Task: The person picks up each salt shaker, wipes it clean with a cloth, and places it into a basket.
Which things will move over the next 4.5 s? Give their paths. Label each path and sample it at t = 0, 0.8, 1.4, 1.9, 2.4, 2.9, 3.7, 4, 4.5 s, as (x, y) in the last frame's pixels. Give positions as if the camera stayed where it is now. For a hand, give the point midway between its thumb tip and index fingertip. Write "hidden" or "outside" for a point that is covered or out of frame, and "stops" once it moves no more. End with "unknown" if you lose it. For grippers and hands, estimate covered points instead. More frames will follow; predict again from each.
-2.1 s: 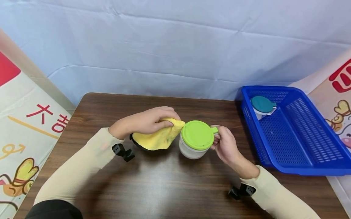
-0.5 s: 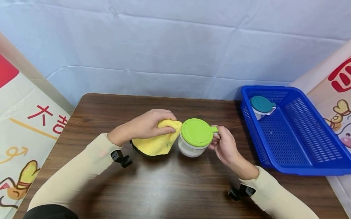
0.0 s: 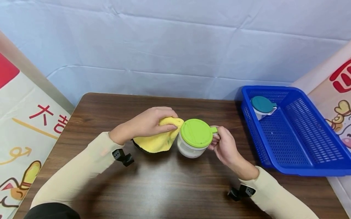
salt shaker with green lid: (195, 138) (192, 142) (192, 145) (189, 148) (187, 150) stops
yellow cloth with black edge: (159, 137) (161, 133) (163, 134) (165, 133) (167, 134) stops
left hand: (181, 127) (183, 123) (186, 124) (189, 124) (192, 126) (197, 128) (201, 131) (199, 130) (198, 130)
right hand: (220, 134) (216, 135) (215, 137) (212, 138) (210, 140) stops

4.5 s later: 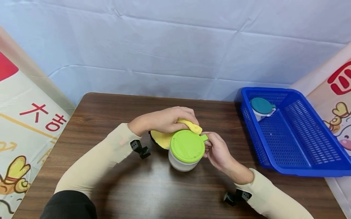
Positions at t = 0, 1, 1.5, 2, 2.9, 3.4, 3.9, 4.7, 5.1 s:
salt shaker with green lid: (186, 150) (192, 149) (195, 144) (197, 141) (200, 134) (201, 134) (198, 136) (196, 140) (194, 142)
yellow cloth with black edge: (169, 134) (166, 135) (163, 134) (161, 135) (159, 140) (161, 138) (160, 136) (162, 133) (164, 132)
left hand: (199, 130) (193, 128) (187, 127) (185, 127) (181, 132) (184, 129) (184, 126) (185, 123) (188, 122)
right hand: (210, 140) (216, 139) (219, 134) (221, 133) (226, 131) (226, 131) (223, 132) (220, 134) (218, 135)

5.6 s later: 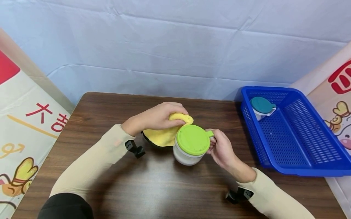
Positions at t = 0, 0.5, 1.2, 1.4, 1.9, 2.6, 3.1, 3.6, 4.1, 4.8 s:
salt shaker with green lid: (192, 145) (190, 147) (185, 151) (185, 151) (187, 150) (188, 150) (192, 148) (194, 147) (196, 143) (199, 133)
yellow cloth with black edge: (165, 132) (169, 132) (172, 132) (172, 132) (171, 132) (167, 134) (163, 135) (162, 136) (161, 137) (161, 141)
left hand: (192, 122) (196, 124) (202, 130) (201, 130) (200, 129) (195, 129) (188, 129) (185, 129) (183, 130) (183, 135)
right hand: (215, 137) (214, 138) (208, 141) (208, 141) (211, 140) (212, 140) (215, 138) (218, 138) (220, 135) (223, 132)

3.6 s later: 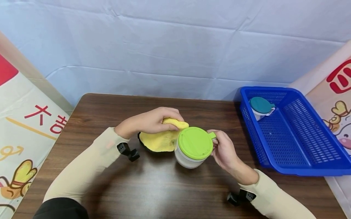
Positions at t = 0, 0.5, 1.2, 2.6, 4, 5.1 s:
salt shaker with green lid: (194, 147) (196, 144) (199, 134) (194, 138) (192, 140) (191, 142)
yellow cloth with black edge: (162, 137) (160, 137) (160, 142) (170, 120) (170, 123) (161, 102)
left hand: (185, 130) (183, 130) (183, 135) (205, 129) (199, 130) (193, 115)
right hand: (218, 138) (219, 135) (223, 132) (216, 133) (216, 135) (215, 137)

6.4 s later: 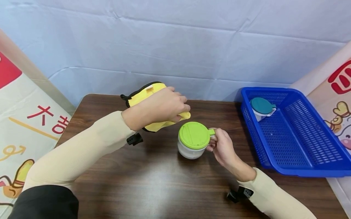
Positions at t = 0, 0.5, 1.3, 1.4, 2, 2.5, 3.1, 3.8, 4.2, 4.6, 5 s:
salt shaker with green lid: (194, 140) (194, 141) (192, 147) (191, 147) (191, 147) (191, 144) (190, 144) (189, 144) (191, 143) (192, 142) (193, 140)
yellow cloth with black edge: (156, 106) (159, 118) (172, 128) (172, 128) (171, 126) (172, 123) (170, 118) (168, 112) (156, 103) (153, 104) (148, 107)
left hand: (185, 114) (191, 129) (201, 138) (202, 138) (202, 133) (203, 131) (200, 126) (198, 120) (186, 111) (182, 112) (176, 114)

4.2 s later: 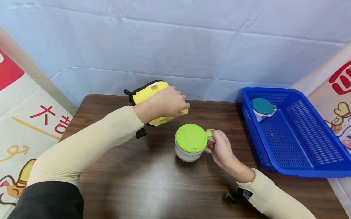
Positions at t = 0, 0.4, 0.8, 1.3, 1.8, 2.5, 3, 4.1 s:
yellow cloth with black edge: (157, 102) (154, 104) (149, 106) (145, 113) (154, 122) (170, 130) (173, 130) (176, 125)
left hand: (186, 110) (183, 112) (177, 114) (173, 121) (179, 131) (196, 141) (201, 141) (204, 136)

